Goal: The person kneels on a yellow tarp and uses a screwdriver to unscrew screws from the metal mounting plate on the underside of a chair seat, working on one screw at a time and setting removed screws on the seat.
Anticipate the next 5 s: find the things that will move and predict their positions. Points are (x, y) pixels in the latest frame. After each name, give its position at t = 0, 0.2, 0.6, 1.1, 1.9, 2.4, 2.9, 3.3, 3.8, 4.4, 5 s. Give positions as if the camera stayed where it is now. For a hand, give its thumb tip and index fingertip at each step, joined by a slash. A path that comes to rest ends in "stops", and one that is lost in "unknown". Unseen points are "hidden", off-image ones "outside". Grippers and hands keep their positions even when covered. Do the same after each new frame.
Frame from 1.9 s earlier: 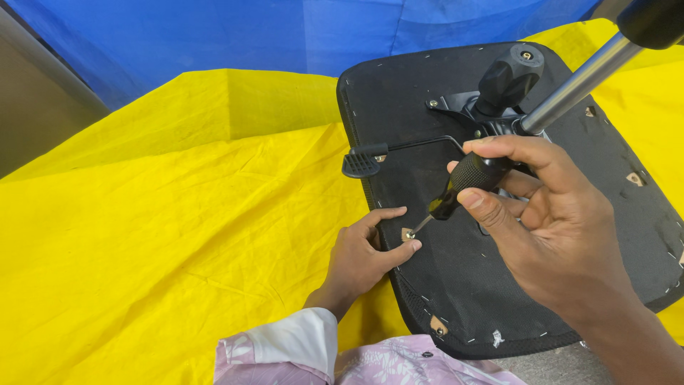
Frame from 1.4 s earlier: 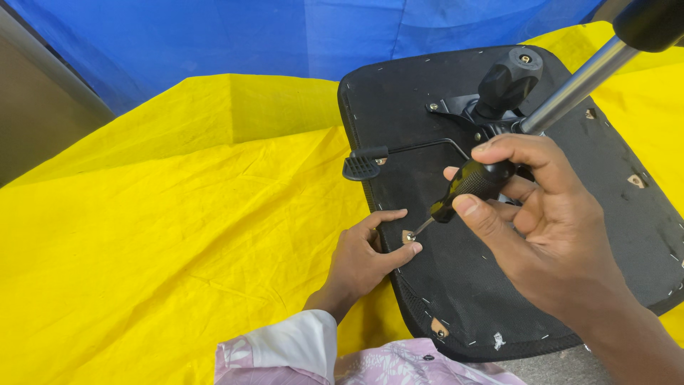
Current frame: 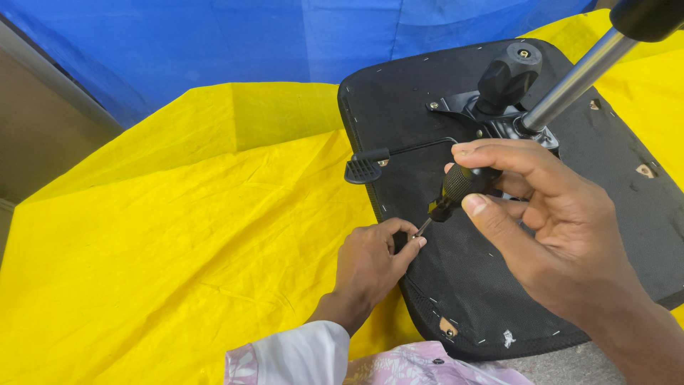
left hand: (423, 243)/(412, 234) (421, 244)/(414, 234) (421, 246)/(414, 234) (419, 246)/(412, 232) (419, 247)/(413, 233) (419, 247)/(412, 237) (420, 248)/(413, 239) (419, 251)/(403, 220) (412, 248)/(424, 224) (415, 245)/(421, 217) (414, 245)/(420, 218)
right hand: (471, 206)/(462, 158) (464, 210)/(464, 172) (483, 203)/(479, 145) (461, 210)/(455, 162) (470, 204)/(459, 154) (467, 207)/(462, 166) (463, 210)/(469, 165) (462, 206)/(463, 158) (453, 207)/(452, 170) (458, 194)/(461, 161) (455, 203)/(455, 168)

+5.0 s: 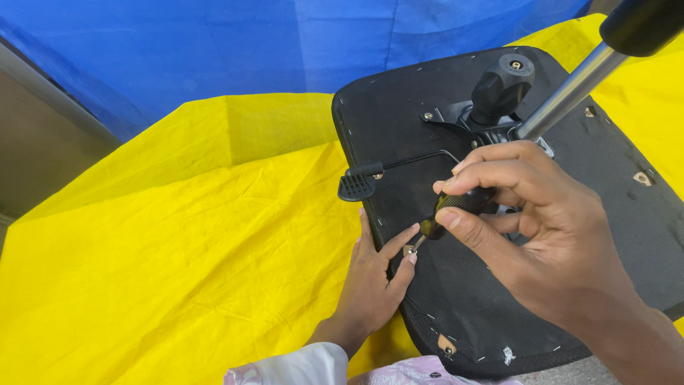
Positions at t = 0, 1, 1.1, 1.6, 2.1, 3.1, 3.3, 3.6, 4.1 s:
right hand: (450, 219)/(448, 184) (453, 221)/(451, 181) (452, 211)/(449, 180) (457, 209)/(447, 159) (459, 210)/(454, 164) (456, 217)/(452, 173) (454, 215)/(450, 177) (457, 215)/(449, 170) (461, 209)/(454, 169)

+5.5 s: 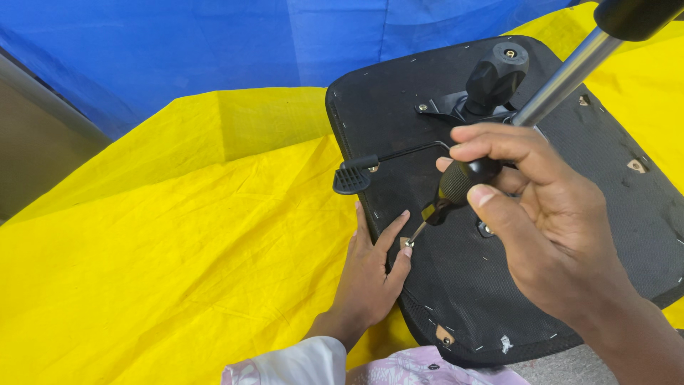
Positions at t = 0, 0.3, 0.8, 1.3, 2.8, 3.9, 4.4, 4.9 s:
right hand: (478, 192)/(461, 154) (460, 203)/(454, 163) (458, 195)/(456, 167) (459, 214)/(464, 172) (469, 202)/(460, 156) (451, 199)/(471, 166) (454, 209)/(467, 167) (454, 215)/(453, 178)

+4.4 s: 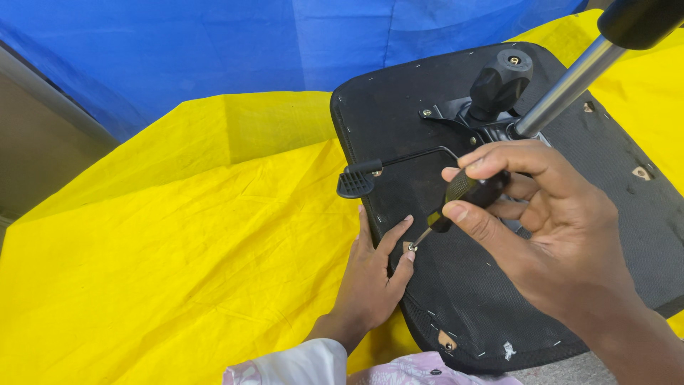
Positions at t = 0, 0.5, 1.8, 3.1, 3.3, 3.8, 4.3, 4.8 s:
right hand: (459, 214)/(472, 172) (458, 219)/(458, 183) (457, 217)/(448, 175) (456, 204)/(451, 158) (472, 200)/(468, 160) (477, 196)/(479, 136) (461, 210)/(460, 169) (467, 210)/(471, 177)

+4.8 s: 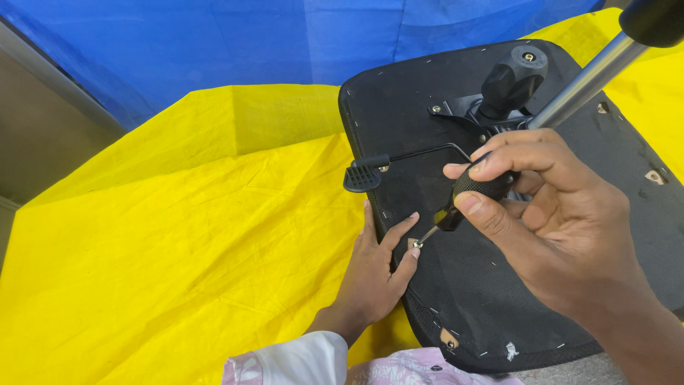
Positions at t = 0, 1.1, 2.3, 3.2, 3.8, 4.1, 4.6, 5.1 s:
black and yellow screwdriver: (464, 198) (458, 202) (473, 195) (448, 198) (449, 196) (454, 192) (462, 196) (460, 197)
right hand: (471, 205)/(476, 170) (466, 219)/(468, 176) (503, 196)/(497, 133) (452, 213)/(449, 175) (470, 204)/(459, 168) (467, 202)/(468, 168) (470, 197)/(472, 167) (475, 200)/(472, 161)

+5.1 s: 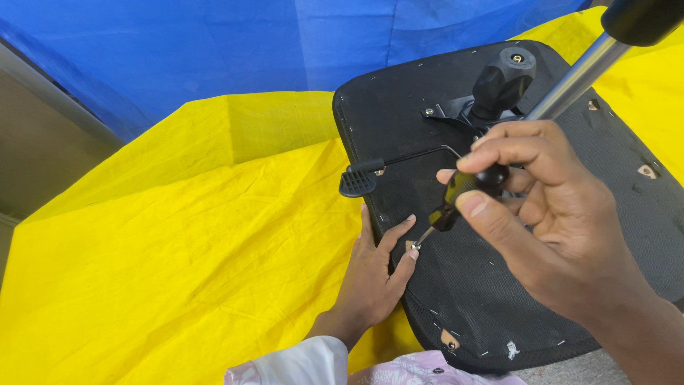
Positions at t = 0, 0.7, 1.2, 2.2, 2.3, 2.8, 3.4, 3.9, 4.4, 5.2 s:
right hand: (471, 202)/(467, 164) (468, 207)/(458, 174) (498, 200)/(473, 171) (475, 202)/(466, 166) (486, 203)/(467, 158) (477, 206)/(473, 170) (482, 201)/(478, 168) (494, 196)/(474, 154) (480, 195)/(469, 150) (481, 199)/(477, 157)

